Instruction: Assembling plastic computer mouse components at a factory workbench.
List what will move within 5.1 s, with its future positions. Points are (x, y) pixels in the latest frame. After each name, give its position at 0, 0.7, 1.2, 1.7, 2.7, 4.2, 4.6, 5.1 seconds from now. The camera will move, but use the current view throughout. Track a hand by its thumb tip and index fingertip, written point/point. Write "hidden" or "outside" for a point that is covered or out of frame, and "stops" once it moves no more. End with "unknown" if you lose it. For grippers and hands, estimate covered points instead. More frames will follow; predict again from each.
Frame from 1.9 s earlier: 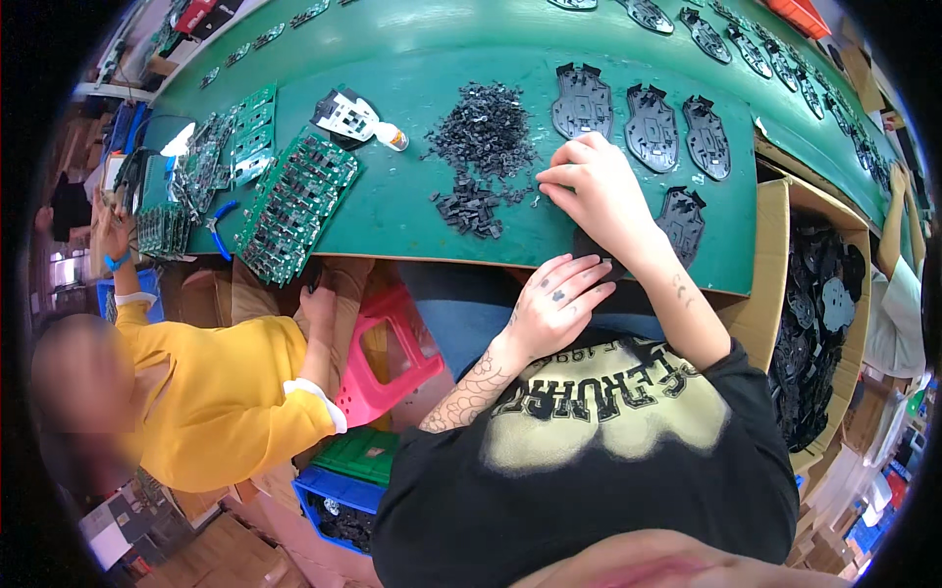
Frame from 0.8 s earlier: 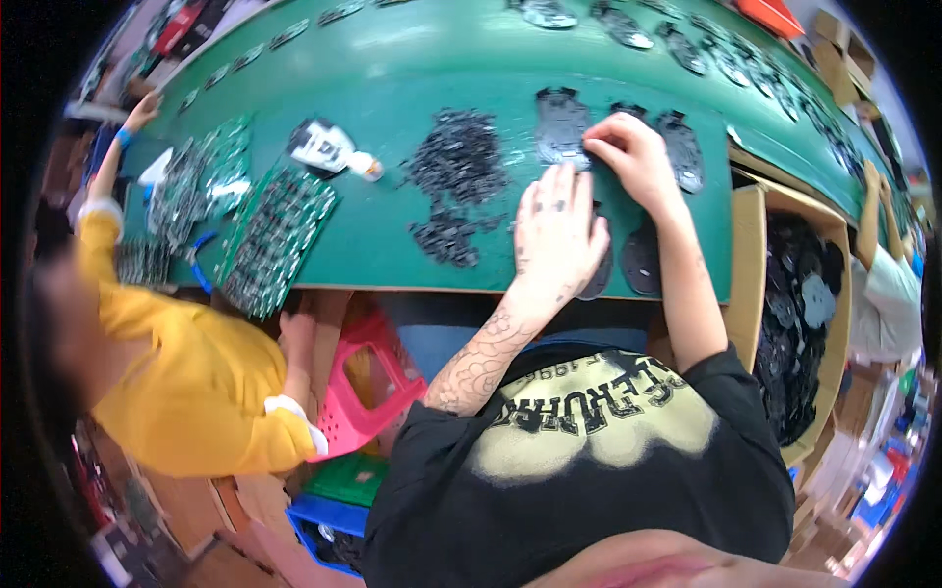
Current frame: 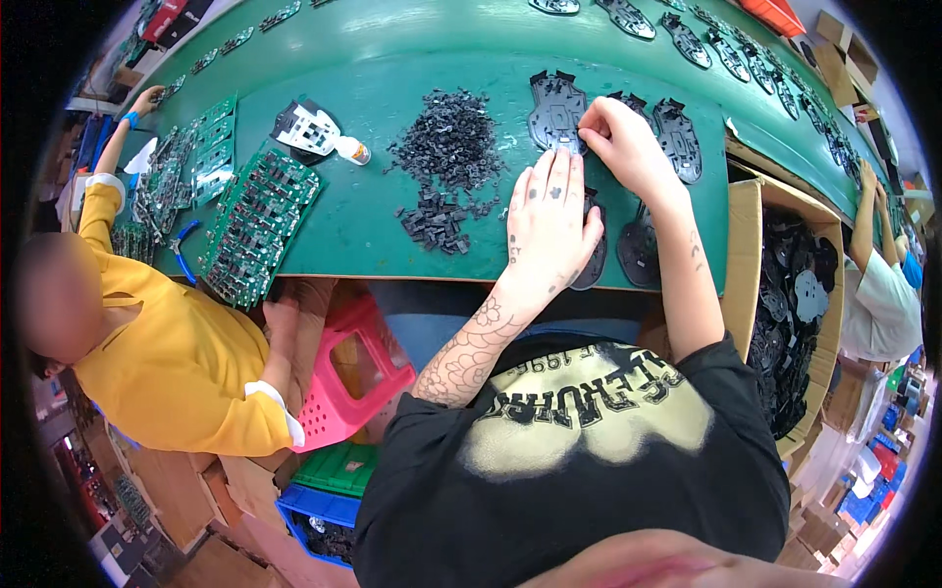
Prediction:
tiny black plastic piece: hidden hidden (580, 103) (642, 151) (636, 152) hidden hidden hidden
left hand: (593, 209)/(574, 157) (594, 207)/(575, 169) (590, 207)/(574, 157) (595, 185)/(575, 136) (599, 178)/(578, 135) (686, 245)/(696, 196) (681, 229)/(686, 176) (681, 231)/(686, 178)
right hand: (584, 130)/(589, 123) (511, 162)/(510, 149) (594, 117)/(590, 110) (651, 156)/(649, 146) (640, 153)/(642, 148) (702, 154)/(700, 142) (698, 165)/(697, 157) (695, 167)/(697, 158)

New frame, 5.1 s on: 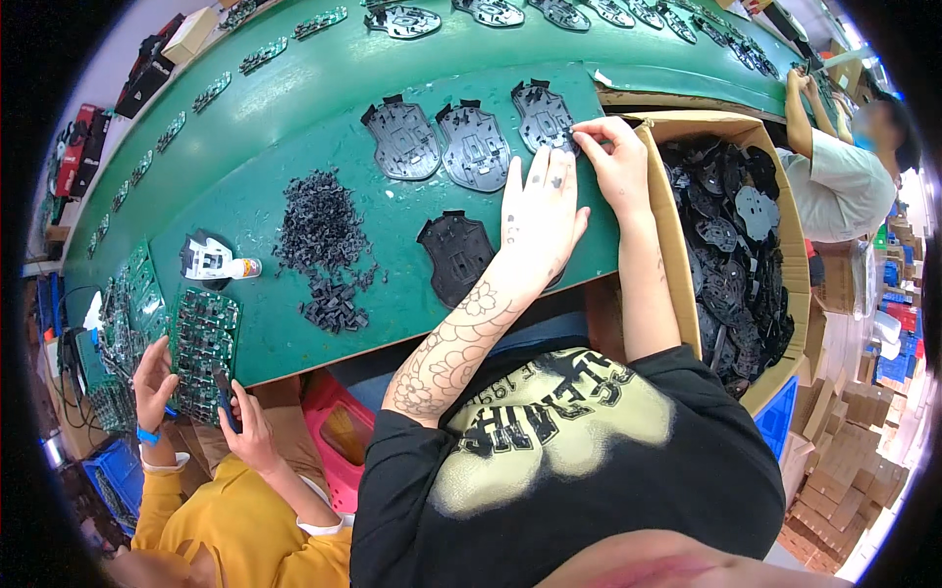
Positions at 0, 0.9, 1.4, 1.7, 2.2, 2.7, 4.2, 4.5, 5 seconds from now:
tiny black plastic piece: hidden hidden hidden (383, 236) (498, 261) (499, 263) hidden hidden hidden
tiny black plastic piece: hidden hidden hidden hidden hidden hidden (566, 216) (569, 251) (555, 262)
left hand: (584, 208)/(568, 154) (594, 224)/(577, 175) (470, 337)/(479, 313) (476, 332)/(489, 310) (491, 319)/(503, 292) unknown
right hand: (578, 136)/(576, 127) (542, 133)/(546, 120) (388, 240)/(382, 233) (397, 238)/(393, 229) (512, 260)/(502, 253) (510, 265)/(504, 254) (569, 223)/(563, 213) (576, 255)/(572, 244) (565, 267)/(564, 259)

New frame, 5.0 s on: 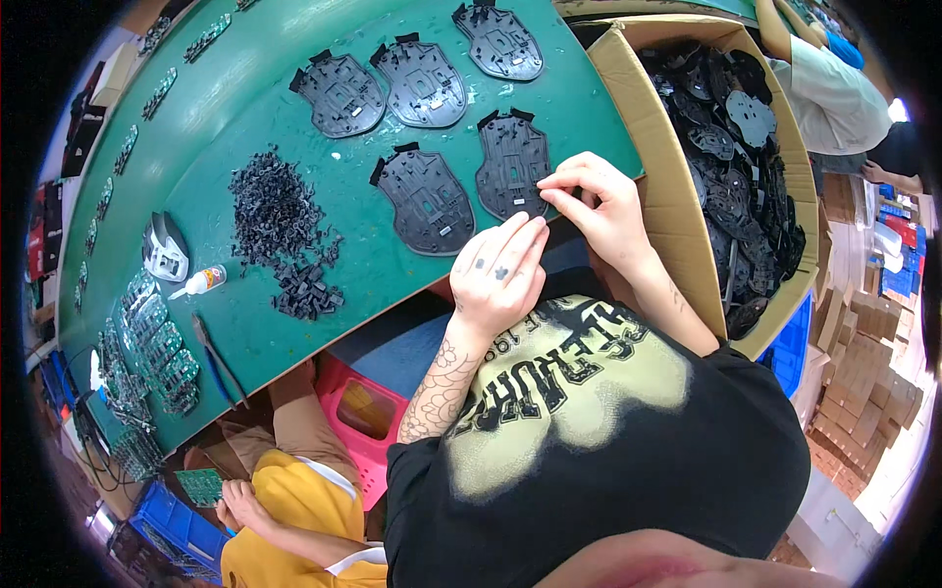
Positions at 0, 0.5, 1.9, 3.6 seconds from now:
small white glue bottle: (205, 279) (205, 279) (412, 3) (384, 49)
left hand: (530, 257)/(543, 229) (525, 253)/(537, 224) (412, 219)/(415, 213) (427, 224)/(425, 221)
right hand: (551, 194)/(549, 185) (536, 184)/(541, 177) outside (336, 68)/(376, 63)

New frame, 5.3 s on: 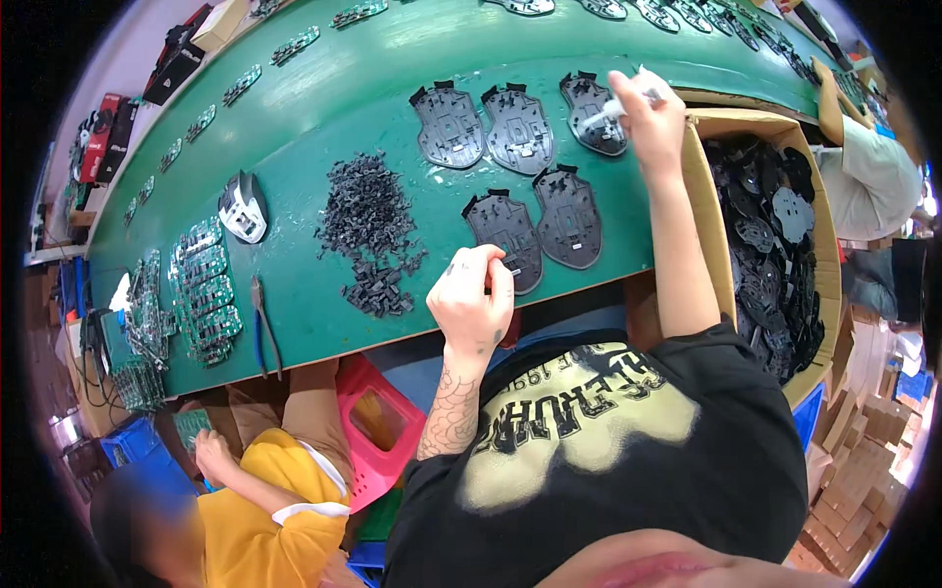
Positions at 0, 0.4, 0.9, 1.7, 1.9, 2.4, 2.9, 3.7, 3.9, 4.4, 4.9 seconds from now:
small white glue bottle: (624, 100) (652, 121) (651, 120) (629, 222) (625, 224) (592, 245) (568, 238) (497, 266) (492, 307) (280, 293) (303, 256)
left hand: (496, 260)/(500, 255) (493, 260)/(498, 254) (491, 259)/(496, 252) (546, 287)/(565, 260) (549, 287)/(566, 260) (509, 308)/(519, 292) (509, 308)/(519, 295) (478, 314)/(455, 287) (498, 313)/(479, 283) (274, 291)/(274, 282) (317, 257)/(298, 245)
right hand: (602, 79)/(613, 101) (645, 96)/(651, 119) (637, 97)/(648, 120) (614, 195)/(626, 216) (610, 200)/(624, 219) (561, 227)/(580, 239) (532, 229)/(557, 235) (518, 240)/(506, 250) (511, 277)/(487, 293) (549, 265)/(539, 278) (675, 160)/(663, 172)

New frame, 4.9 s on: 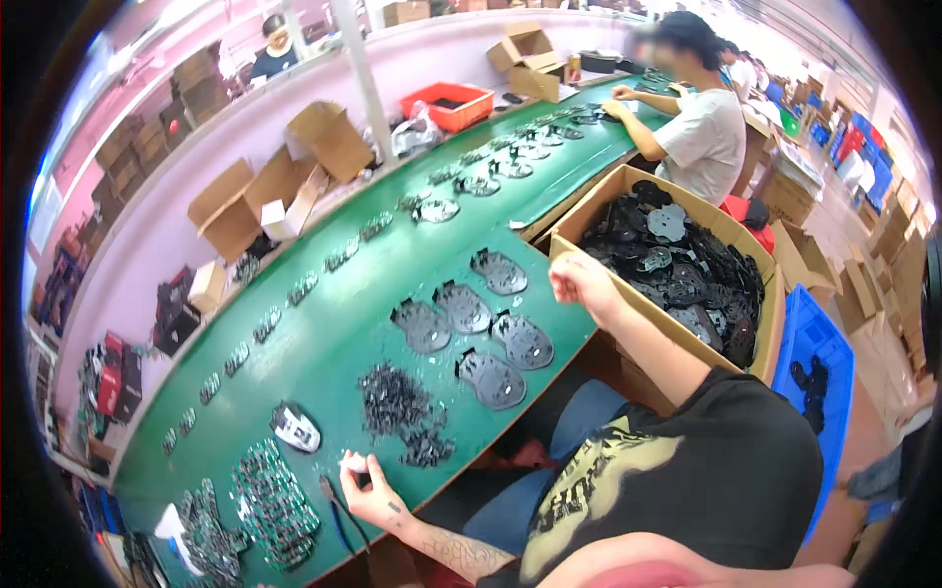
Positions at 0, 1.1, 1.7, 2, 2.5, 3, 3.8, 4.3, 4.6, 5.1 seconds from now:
small white glue bottle: (355, 463) (356, 476) (360, 477) (366, 490) (374, 486) (370, 480) (368, 472) (367, 480) (362, 492) (363, 492)
left hand: (367, 460)/(347, 456) (376, 543)/(365, 521) (364, 470)/(325, 473) (371, 475)/(347, 474) (381, 473)/(350, 475) (383, 462)/(350, 465) (385, 454)/(347, 460) (381, 462)/(359, 469) (377, 475)/(343, 484) (378, 480)/(335, 488)
right hand: (552, 267)/(552, 279) (482, 269)/(480, 253) (540, 45)/(554, 19) (589, 24)/(589, 15) (510, 210)/(496, 187) (483, 260)/(476, 246) (496, 240)/(488, 231) (501, 247)/(493, 236) (494, 254)/(488, 242) (494, 260)/(488, 245)

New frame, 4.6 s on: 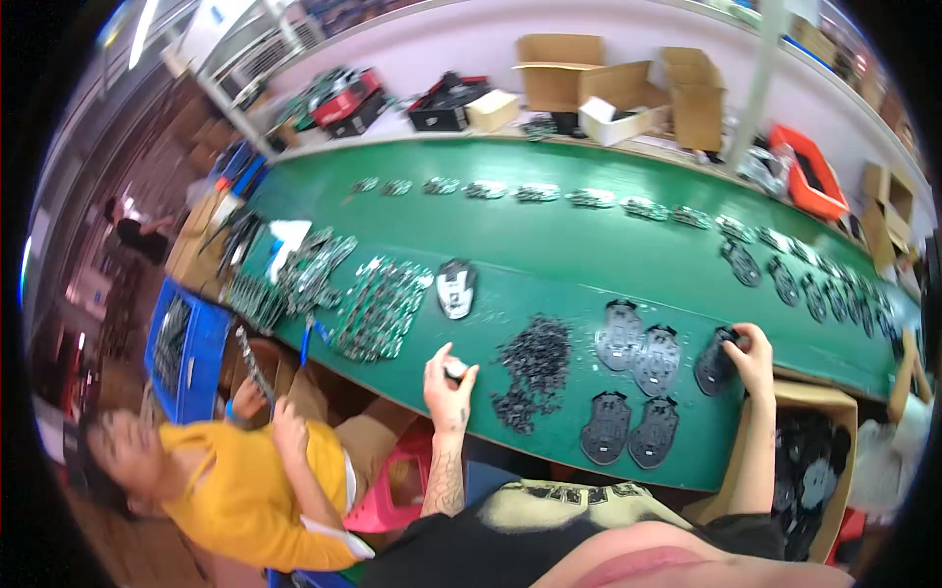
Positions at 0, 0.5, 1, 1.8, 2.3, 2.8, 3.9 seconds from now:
left hand: (476, 369)/(450, 347) (473, 372)/(441, 344) (496, 419)/(475, 392) (639, 491)/(657, 490) (637, 497)/(657, 495) (631, 499)/(648, 499) (346, 343)/(373, 320)
right hand: (728, 345)/(736, 331) (723, 349)/(733, 334) (710, 351)/(721, 330) (851, 353)/(851, 336) (825, 374)/(825, 371) (804, 373)/(803, 370) (780, 369)/(776, 369)

